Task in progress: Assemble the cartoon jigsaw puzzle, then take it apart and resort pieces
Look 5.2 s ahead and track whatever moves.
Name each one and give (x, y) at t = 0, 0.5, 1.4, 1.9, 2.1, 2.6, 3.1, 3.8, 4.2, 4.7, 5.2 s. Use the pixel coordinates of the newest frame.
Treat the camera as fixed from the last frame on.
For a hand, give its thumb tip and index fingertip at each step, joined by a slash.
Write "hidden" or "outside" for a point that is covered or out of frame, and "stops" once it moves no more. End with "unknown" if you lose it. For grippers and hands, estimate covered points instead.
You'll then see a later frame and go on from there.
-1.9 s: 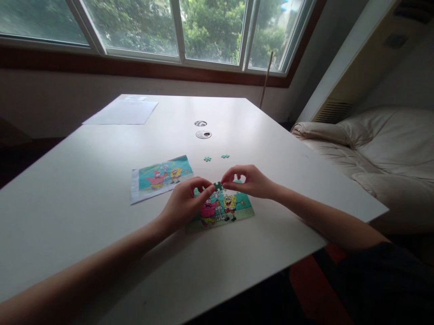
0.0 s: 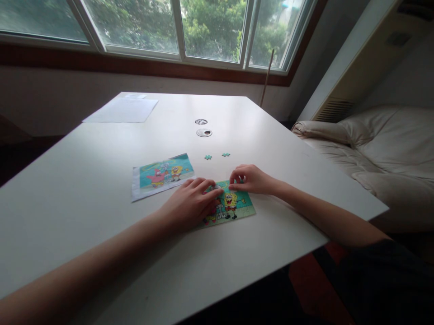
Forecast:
teal jigsaw piece: (226, 154) (226, 154) (226, 154) (225, 156) (229, 162) (233, 178) (228, 185) hidden hidden hidden hidden
left hand: (216, 203)/(223, 194) (216, 203)/(226, 192) (216, 202)/(221, 195) (222, 209)/(227, 198) stops
right hand: (230, 188)/(232, 185) (235, 183)/(233, 181) (233, 162)/(230, 159) (228, 160)/(228, 158) (231, 165)/(230, 162) (235, 175)/(231, 175) (230, 184)/(224, 184) (228, 190)/(222, 181) (227, 188)/(221, 172) (209, 161)/(209, 156) (217, 161)/(218, 160)

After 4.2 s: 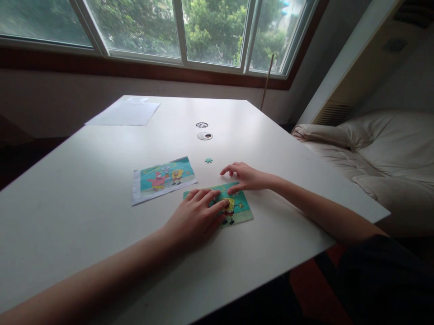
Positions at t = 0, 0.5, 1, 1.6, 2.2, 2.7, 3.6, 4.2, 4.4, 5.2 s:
teal jigsaw piece: (208, 161) (207, 161) (215, 163) (235, 188) (234, 192) hidden hidden hidden hidden hidden
left hand: (221, 213)/(231, 204) (221, 213)/(230, 203) (221, 214)/(230, 204) (225, 214)/(230, 204) (227, 211)/(229, 203) (226, 208)/(234, 193) (227, 206)/(234, 194) (228, 208)/(235, 197) (228, 208)/(234, 197) (187, 223)/(199, 202)
right hand: (227, 192)/(222, 176) (210, 164)/(210, 159) (217, 165)/(219, 163) (238, 190)/(239, 188) (238, 191)/(237, 190) (236, 191)/(237, 187) (236, 189)/(238, 185) (236, 190)/(238, 185) (235, 191)/(238, 185) (245, 206)/(234, 185)

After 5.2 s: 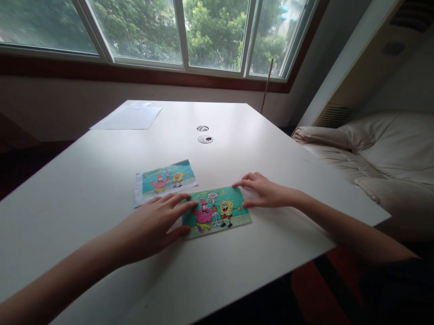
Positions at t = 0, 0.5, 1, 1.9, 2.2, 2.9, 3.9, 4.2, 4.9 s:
cartoon jigsaw puzzle: (216, 210) (215, 211) (217, 209) (256, 187) (289, 178) stops
cartoon reference picture sheet: (165, 181) (165, 181) (165, 181) (165, 181) (165, 181) (172, 180) (263, 154) (267, 155) (269, 155)
left hand: (187, 225)/(199, 205) (184, 230)/(183, 199) (183, 230)/(186, 200) (186, 224)/(187, 205) (173, 210)/(171, 194) (154, 212)/(157, 197) (185, 212)/(188, 191) (185, 211)/(188, 191) (184, 209)/(176, 187)
right hand: (244, 208)/(233, 188) (247, 225)/(237, 186) (246, 219)/(238, 185) (259, 193)/(252, 178) (295, 183)/(285, 173) (286, 180)/(279, 170) (271, 158)/(266, 160) (273, 156)/(269, 158) (198, 199)/(208, 177)

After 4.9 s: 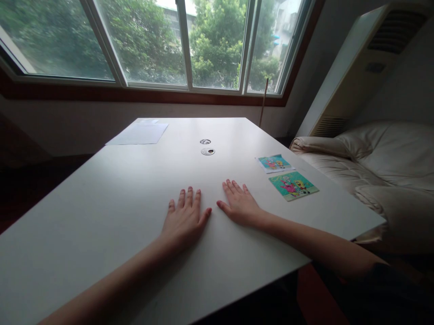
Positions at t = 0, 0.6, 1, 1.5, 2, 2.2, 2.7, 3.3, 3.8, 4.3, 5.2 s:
cartoon jigsaw puzzle: (294, 186) (294, 186) (294, 186) (294, 186) (294, 186) (294, 186) (294, 186) (294, 186) (294, 186) (294, 186) (254, 203)

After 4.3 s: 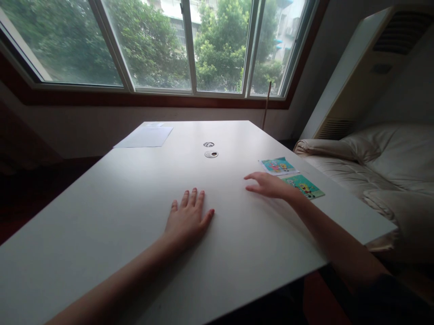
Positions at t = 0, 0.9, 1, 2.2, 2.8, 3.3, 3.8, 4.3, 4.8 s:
cartoon jigsaw puzzle: (301, 188) (258, 206) (246, 213) (231, 226) (231, 227) stops
right hand: (247, 188)/(244, 180) (253, 191)/(258, 184) (240, 197)/(242, 185) (226, 197)/(224, 194) (228, 202)/(226, 200) (229, 201)/(228, 197) (230, 199)/(228, 196) (227, 196)/(227, 192) (227, 191)/(228, 191)

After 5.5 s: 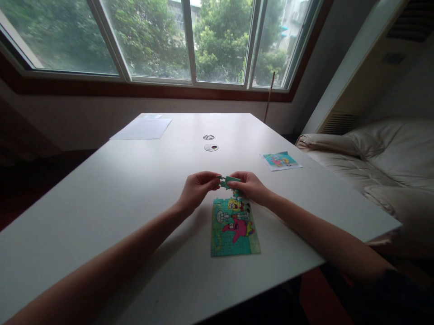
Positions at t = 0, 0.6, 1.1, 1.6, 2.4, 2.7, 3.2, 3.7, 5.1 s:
green jigsaw corner piece: (218, 181) (211, 184) hidden hidden hidden hidden (212, 187) stops
left hand: (221, 181)/(221, 178) (213, 182)/(214, 181) (226, 185)/(224, 184) (221, 180)/(219, 181) (224, 183)/(226, 182) (225, 185)/(226, 181) (214, 182)/(217, 181) (218, 191)/(224, 191) (220, 181)/(220, 178)
right hand: (227, 185)/(228, 184) (229, 182)/(228, 180) (227, 184)/(228, 180) (231, 181)/(229, 177) (226, 185)/(227, 180) (226, 183)/(228, 182) (228, 182)/(229, 180) (239, 197)/(238, 189) (229, 182)/(226, 180)

